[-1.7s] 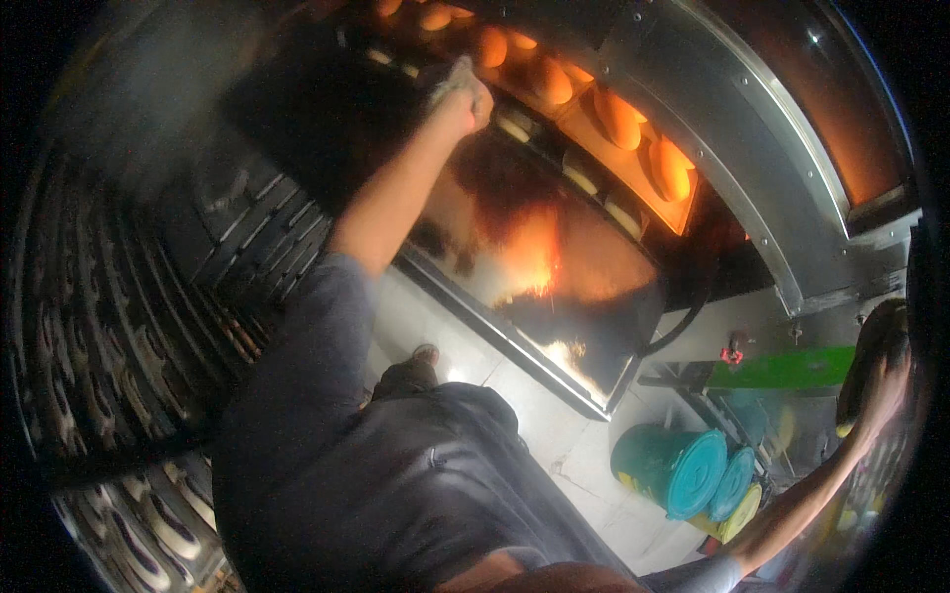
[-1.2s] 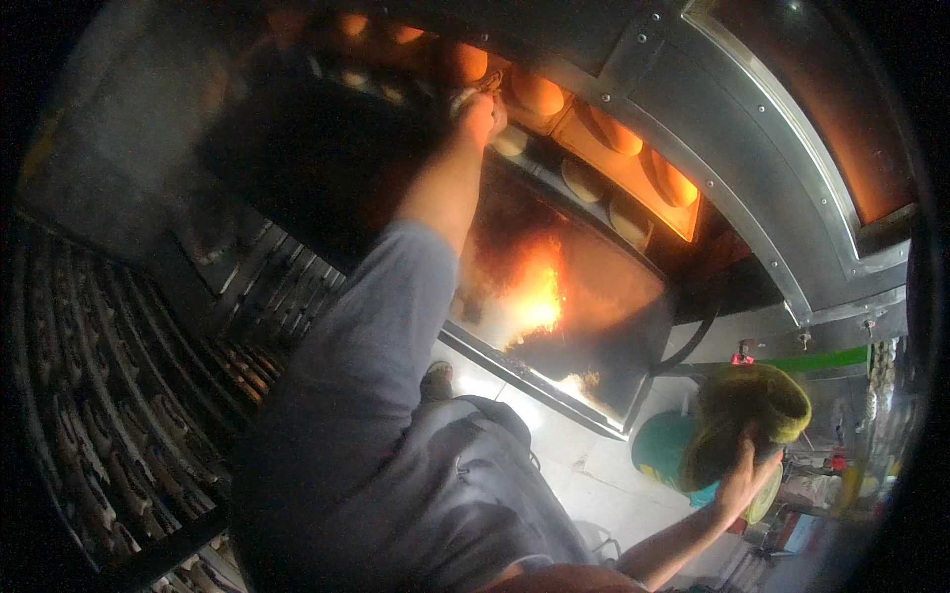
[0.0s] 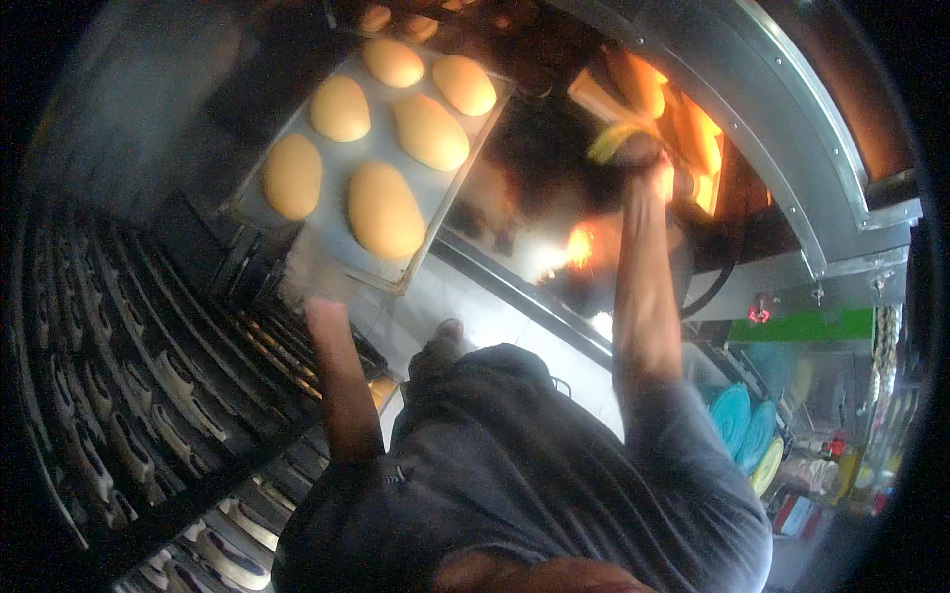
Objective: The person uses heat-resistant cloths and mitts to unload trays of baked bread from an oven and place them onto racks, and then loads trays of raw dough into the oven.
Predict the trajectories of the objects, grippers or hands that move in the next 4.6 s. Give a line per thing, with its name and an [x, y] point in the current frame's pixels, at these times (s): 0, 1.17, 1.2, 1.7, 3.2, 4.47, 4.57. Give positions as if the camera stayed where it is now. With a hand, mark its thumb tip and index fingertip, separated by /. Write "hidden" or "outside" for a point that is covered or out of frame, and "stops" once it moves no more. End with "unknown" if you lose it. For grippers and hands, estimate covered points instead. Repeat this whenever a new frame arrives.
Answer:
beige cloth: [315, 270] [492, 510] [497, 521] outside [290, 492] [322, 582] [316, 573]
round yellow-rimmed pot holder: [628, 148] [690, 394] [687, 404] [701, 454] [666, 555] [395, 590] [387, 586]
metal tray of six oval loaves: [378, 151] [475, 439] [478, 457] [485, 566] [239, 461] [215, 523] [215, 523]
metal tray of six oval loaves: [663, 119] [649, 377] [643, 390] [652, 467] [566, 563] [314, 592] [307, 583]
left hand: [363, 243]/[327, 224] [523, 504]/[498, 500] [524, 513]/[501, 510] [530, 585]/[512, 585] [302, 488]/[295, 482] [320, 578]/[315, 567] [300, 568]/[299, 557]
right hand: [661, 150]/[652, 140] [705, 402]/[694, 370] [705, 411]/[695, 380] [713, 460]/[704, 440] [670, 565]/[673, 543] [394, 592]/[387, 579] [385, 587]/[377, 575]

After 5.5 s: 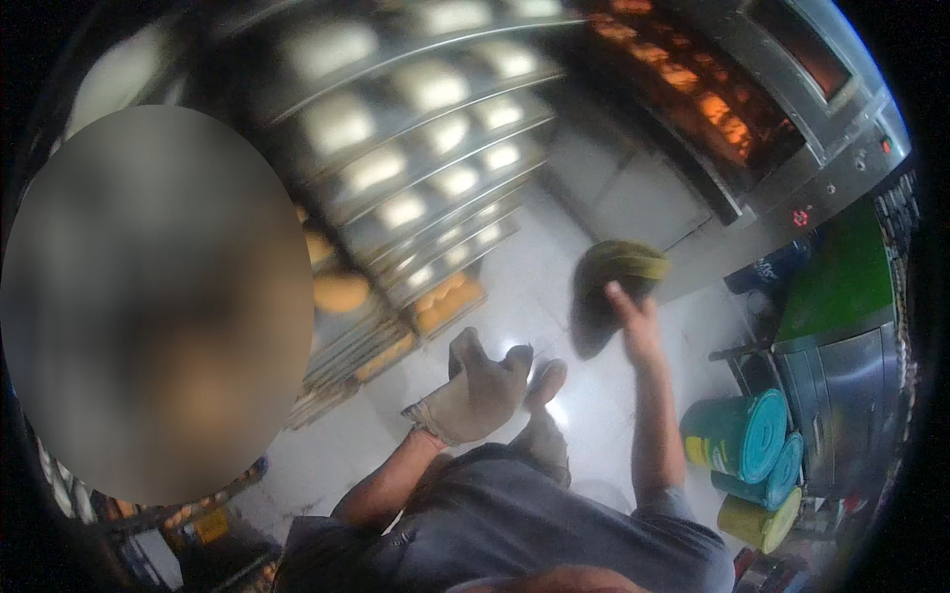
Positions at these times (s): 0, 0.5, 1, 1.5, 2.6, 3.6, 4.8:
beige cloth: [475, 391] [622, 163] [571, 5] [569, 17] [584, 192] [495, 545] [413, 443]
round yellow-rimmed pot holder: [612, 289] [713, 174] [710, 167] [744, 182] [878, 191] [656, 414] [462, 335]
metal tray of six oval loaves: hidden [646, 17] [595, 12] [611, 49] [688, 117] [618, 493] [294, 394]
left hand: [502, 377]/[503, 353] [631, 134]/[635, 137] outside/[576, 2] [570, 8]/[571, 10] [625, 191]/[605, 167] [505, 518]/[482, 502] [427, 429]/[405, 421]
right hand: [613, 286]/[614, 269] [703, 169]/[714, 154] [706, 171]/[719, 172] [746, 190]/[758, 188] [880, 184]/[882, 180] [668, 382]/[645, 387] [447, 321]/[456, 314]

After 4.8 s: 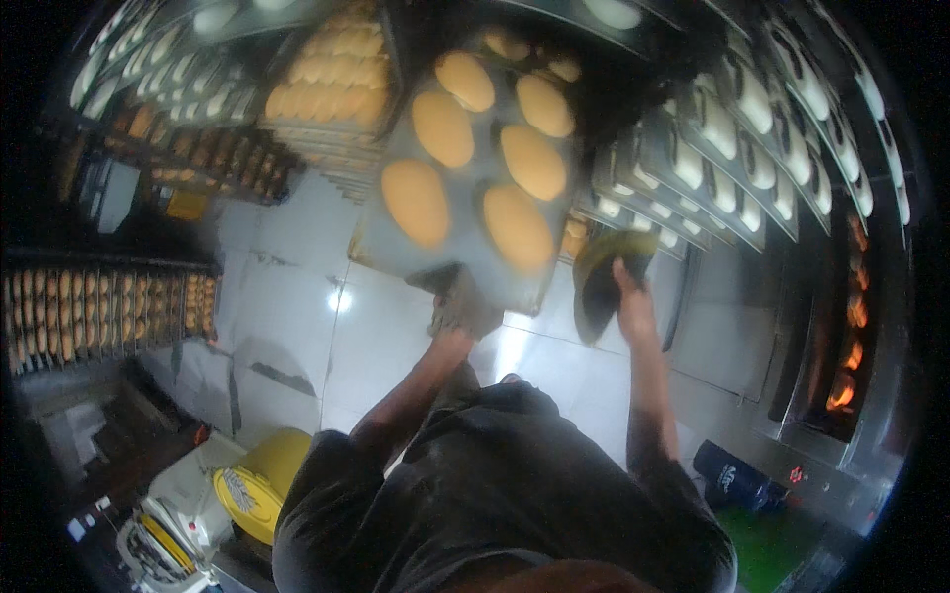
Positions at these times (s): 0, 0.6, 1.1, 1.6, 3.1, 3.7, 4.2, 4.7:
beige cloth: [465, 305] [464, 162] [406, 327] [486, 314] [673, 301] [566, 324] [522, 377] [507, 346]
round yellow-rimmed pot holder: [609, 277] [643, 428] [819, 410] [775, 417] [786, 401] [788, 397] [795, 395] [802, 398]
metal tray of six oval loaves: [475, 170] [545, 99] [558, 131] stops
left hand: [489, 307]/[478, 285] [456, 175]/[445, 166] [425, 333]/[407, 322] [496, 330]/[487, 324] [660, 302]/[665, 295] [570, 327]/[572, 315] [530, 392]/[529, 376] [510, 352]/[509, 338]
right hand: [619, 257]/[614, 259] [661, 423]/[648, 418] [811, 408]/[817, 396] [777, 411]/[796, 402] [786, 398]/[805, 390] [790, 388]/[805, 379] [803, 381]/[811, 380] unknown

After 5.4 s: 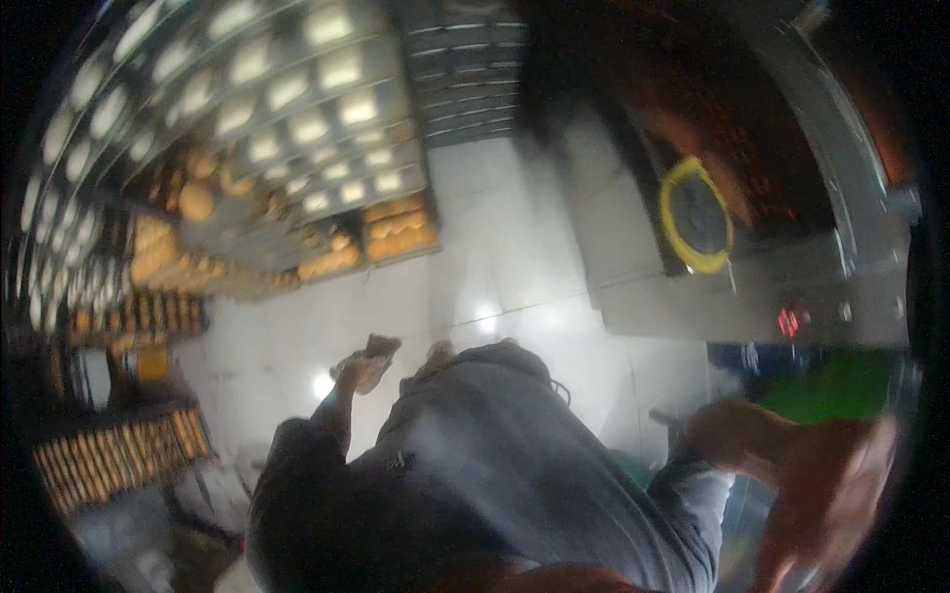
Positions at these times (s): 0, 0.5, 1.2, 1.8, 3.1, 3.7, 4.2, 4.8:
beige cloth: [371, 354] [385, 395] [371, 366] [360, 406] [514, 284] [545, 274] hidden hidden
round yellow-rimmed pot holder: [695, 216] [693, 215] [715, 233] [707, 230] [678, 251] [684, 230] [688, 244] [901, 322]
left hand: [376, 371]/[371, 363] [399, 385]/[387, 386] [387, 361]/[381, 355] [361, 399]/[361, 400] [526, 257]/[539, 268] [538, 243]/[552, 259] unknown
right hand: [829, 451]/[868, 377] [670, 186]/[703, 167] [706, 198]/[716, 180] [687, 223]/[700, 203] [647, 225]/[663, 214] [646, 223]/[666, 199] [661, 243]/[682, 217] unknown

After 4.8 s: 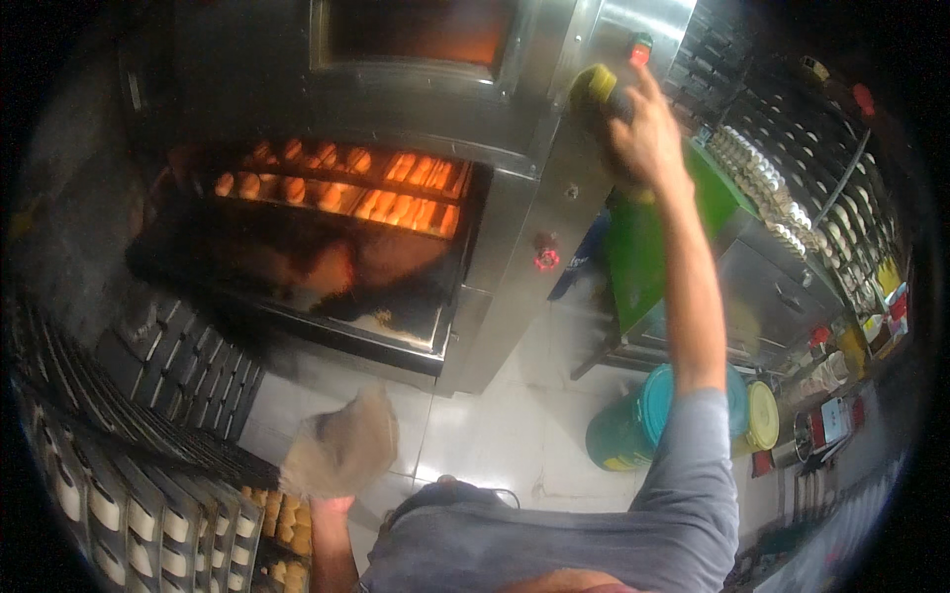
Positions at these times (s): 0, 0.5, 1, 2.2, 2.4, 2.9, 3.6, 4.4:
beige cloth: hidden [319, 362] [329, 327] [336, 210] [337, 207] [270, 300] outside outside
round yellow-rimmed pot holder: [612, 126] [622, 124] [625, 126] [579, 308] [479, 306] [440, 335] [520, 512] outside
metal tray of many small rolls: [407, 212] [407, 212] [407, 212] [403, 194] [397, 195] [365, 242] [365, 492] outside
right hand: [619, 122]/[625, 94] [634, 105]/[633, 80] [642, 108]/[630, 79] [587, 302]/[600, 281] [493, 300]/[497, 299] [485, 298]/[459, 304] [535, 483]/[511, 480] outside

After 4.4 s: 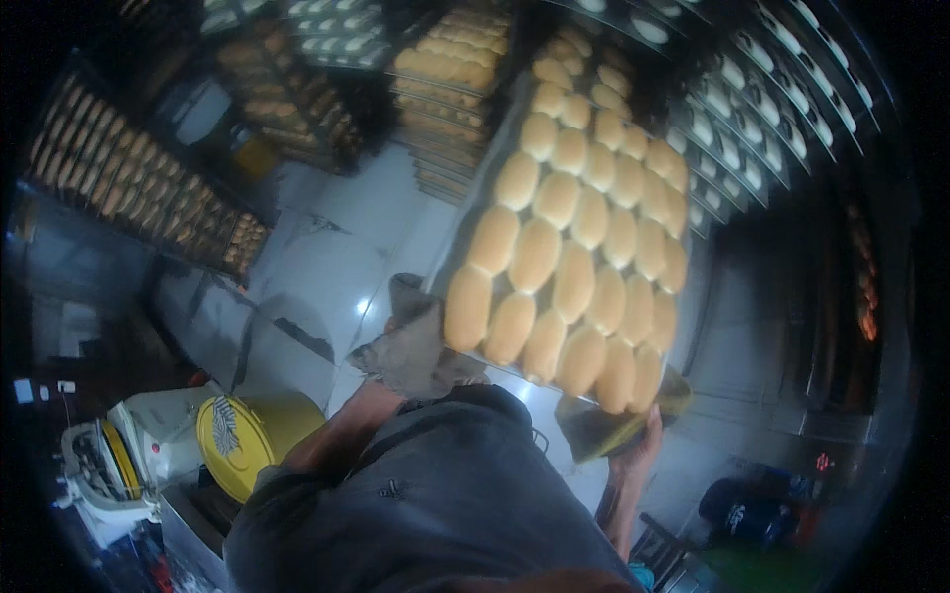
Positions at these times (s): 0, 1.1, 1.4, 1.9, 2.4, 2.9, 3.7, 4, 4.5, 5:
beige cloth: [416, 347] [334, 157] [411, 84] [637, 223] [793, 254] [839, 256] [836, 262] [800, 260] [679, 300] [531, 374]
round yellow-rimmed pot holder: [620, 418] [429, 181] [488, 154] [652, 329] [804, 390] [806, 351] [817, 368] [802, 385] [758, 390] [676, 397]
metal tray of many small rolls: [572, 245] [398, 83] [436, 48] [443, 64] stops
metal tray of six oval loaves: hidden hidden hidden hidden hidden [858, 277] [854, 286] [841, 281] [766, 295] [642, 297]
left hand: [450, 361]/[452, 328] [366, 135]/[366, 136] [414, 75]/[426, 77] [636, 200]/[650, 221] [801, 238]/[807, 261] [847, 260]/[846, 268] [844, 267]/[838, 269] [812, 276]/[805, 269] [695, 321]/[690, 305] [571, 383]/[556, 373]
right hand: [657, 409]/[646, 388] [456, 155]/[454, 155] [500, 145]/[503, 154] [669, 335]/[659, 332] [803, 386]/[803, 394] [792, 344]/[808, 344] [824, 372]/[811, 376] [820, 402]/[806, 390] [779, 378]/[763, 369] [686, 376]/[676, 375]

